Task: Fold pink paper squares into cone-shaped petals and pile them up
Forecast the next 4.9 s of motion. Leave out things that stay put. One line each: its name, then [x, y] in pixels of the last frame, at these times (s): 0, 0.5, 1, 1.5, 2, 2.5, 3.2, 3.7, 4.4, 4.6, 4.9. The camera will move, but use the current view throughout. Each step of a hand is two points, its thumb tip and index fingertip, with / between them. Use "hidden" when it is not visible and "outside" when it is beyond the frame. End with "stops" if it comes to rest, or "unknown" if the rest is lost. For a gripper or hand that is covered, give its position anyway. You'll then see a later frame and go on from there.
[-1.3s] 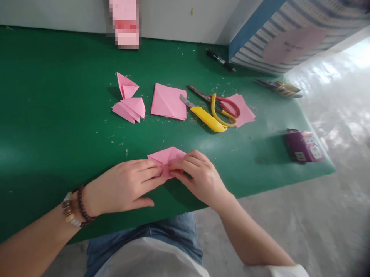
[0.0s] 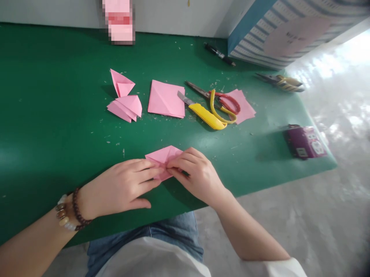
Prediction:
pink origami paper: [164, 161] [165, 162] [166, 162] [168, 162] [168, 162] [168, 167] [167, 172] stops
left hand: [150, 201]/[165, 179] [153, 192]/[168, 176] [153, 193]/[162, 185] [150, 193]/[161, 184] [152, 194]/[159, 186] [147, 196]/[154, 190] [152, 200]/[162, 185] [152, 208]/[162, 188] [154, 212]/[170, 188] stops
right hand: [169, 166]/[167, 168] [170, 169]/[167, 169] [176, 179]/[169, 176] [175, 205]/[174, 193] [203, 181]/[198, 171] [193, 167]/[185, 168] [187, 189]/[179, 190] [180, 183]/[178, 181] [176, 175]/[175, 179] stops

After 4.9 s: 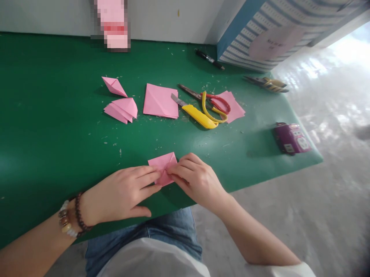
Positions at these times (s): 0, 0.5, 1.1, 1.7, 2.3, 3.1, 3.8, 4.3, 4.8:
left hand: [151, 210]/[167, 184] [151, 210]/[170, 181] [149, 208]/[164, 189] [149, 209]/[164, 188] [150, 209]/[164, 188] [149, 208]/[162, 190] [150, 211]/[166, 173] [152, 215]/[166, 175] [150, 215]/[169, 184]
right hand: [170, 172]/[168, 174] [171, 173]/[166, 174] [172, 171]/[167, 173] [171, 171]/[167, 173] [173, 230]/[171, 226] [183, 214]/[186, 207] [178, 177]/[176, 181] [157, 191]/[156, 195] [175, 171]/[175, 174]

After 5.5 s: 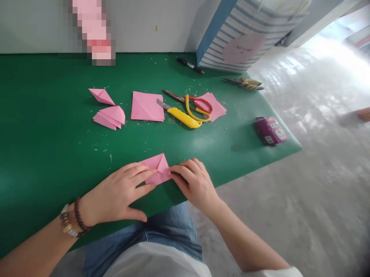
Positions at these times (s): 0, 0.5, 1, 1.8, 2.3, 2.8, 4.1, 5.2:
pink origami paper: [157, 169] [152, 174] [123, 148] [132, 156] [127, 159] [133, 149] [119, 150] [124, 158]
left hand: [144, 217]/[161, 183] [143, 172]/[143, 150] [115, 146]/[118, 133] [129, 160]/[112, 133] [116, 152]/[119, 150] [128, 153]/[128, 148] [125, 155]/[125, 147] [113, 143]/[129, 139]
right hand: [173, 173]/[169, 171] [158, 157]/[158, 158] [138, 152]/[133, 127] [138, 141]/[132, 137] [137, 159]/[127, 132] [137, 139]/[135, 136] [133, 153]/[115, 147] [136, 158]/[116, 151]

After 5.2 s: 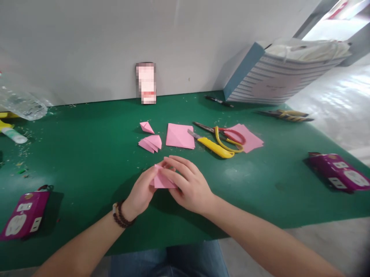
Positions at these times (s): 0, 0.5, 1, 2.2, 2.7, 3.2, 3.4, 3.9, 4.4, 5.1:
pink origami paper: [164, 178] [168, 180] [165, 175] [166, 179] [168, 177] [165, 181] [169, 183] [169, 182] [162, 170] [167, 178]
left hand: [158, 164]/[167, 162] [159, 167]/[168, 163] [163, 166]/[168, 166] [166, 174]/[163, 184] [169, 183]/[168, 183] [164, 176]/[162, 185] [167, 176]/[157, 191] [163, 176]/[156, 186] [154, 168]/[150, 179] [162, 172]/[159, 179]
right hand: [172, 179]/[160, 171] [176, 176]/[168, 178] [177, 176]/[167, 175] [177, 177]/[166, 174] [177, 177]/[170, 169] [172, 176]/[166, 168] [173, 175]/[167, 169] [173, 175]/[169, 164] [171, 171]/[169, 153] [170, 175]/[166, 162]

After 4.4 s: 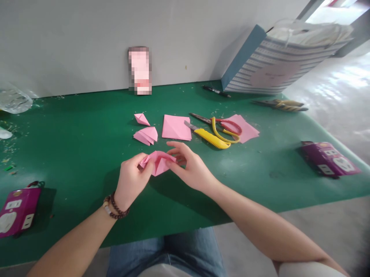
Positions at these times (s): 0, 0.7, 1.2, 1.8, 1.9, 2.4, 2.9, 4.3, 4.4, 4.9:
pink origami paper: [158, 162] [163, 170] [164, 172] [164, 166] [164, 169] [162, 173] [164, 175] [161, 173] [162, 170] [164, 170]
left hand: [150, 160]/[145, 172] [158, 165]/[155, 171] [158, 168]/[158, 172] [161, 167]/[159, 162] [161, 165]/[159, 165] [162, 165]/[159, 162] [159, 163]/[160, 162] [159, 169]/[160, 160] [161, 169]/[161, 160] [164, 176]/[166, 163]
right hand: [167, 163]/[165, 145] [166, 167]/[162, 154] [170, 164]/[163, 164] [169, 163]/[168, 163] [169, 165]/[169, 165] [166, 163]/[167, 163] [177, 168]/[170, 171] [167, 171]/[163, 166] [167, 170]/[162, 167] [168, 172]/[174, 175]

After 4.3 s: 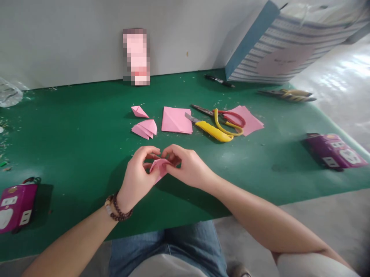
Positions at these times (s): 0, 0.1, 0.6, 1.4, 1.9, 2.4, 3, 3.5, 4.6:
pink origami paper: [160, 167] [161, 164] [164, 165] [164, 167] [164, 172] [161, 172] [161, 171] [165, 173] [160, 176]
left hand: [159, 164]/[160, 154] [160, 163]/[160, 154] [164, 170]/[166, 157] [163, 162]/[162, 161] [161, 159]/[161, 164] [158, 167]/[160, 165] [163, 161]/[162, 166] [164, 161]/[163, 168] [153, 160]/[154, 170]
right hand: [167, 165]/[162, 161] [167, 165]/[161, 161] [168, 166]/[174, 170] [170, 163]/[174, 172] [167, 163]/[165, 169] [167, 166]/[163, 168] [170, 161]/[163, 160] [171, 164]/[170, 168] [173, 170]/[173, 176]

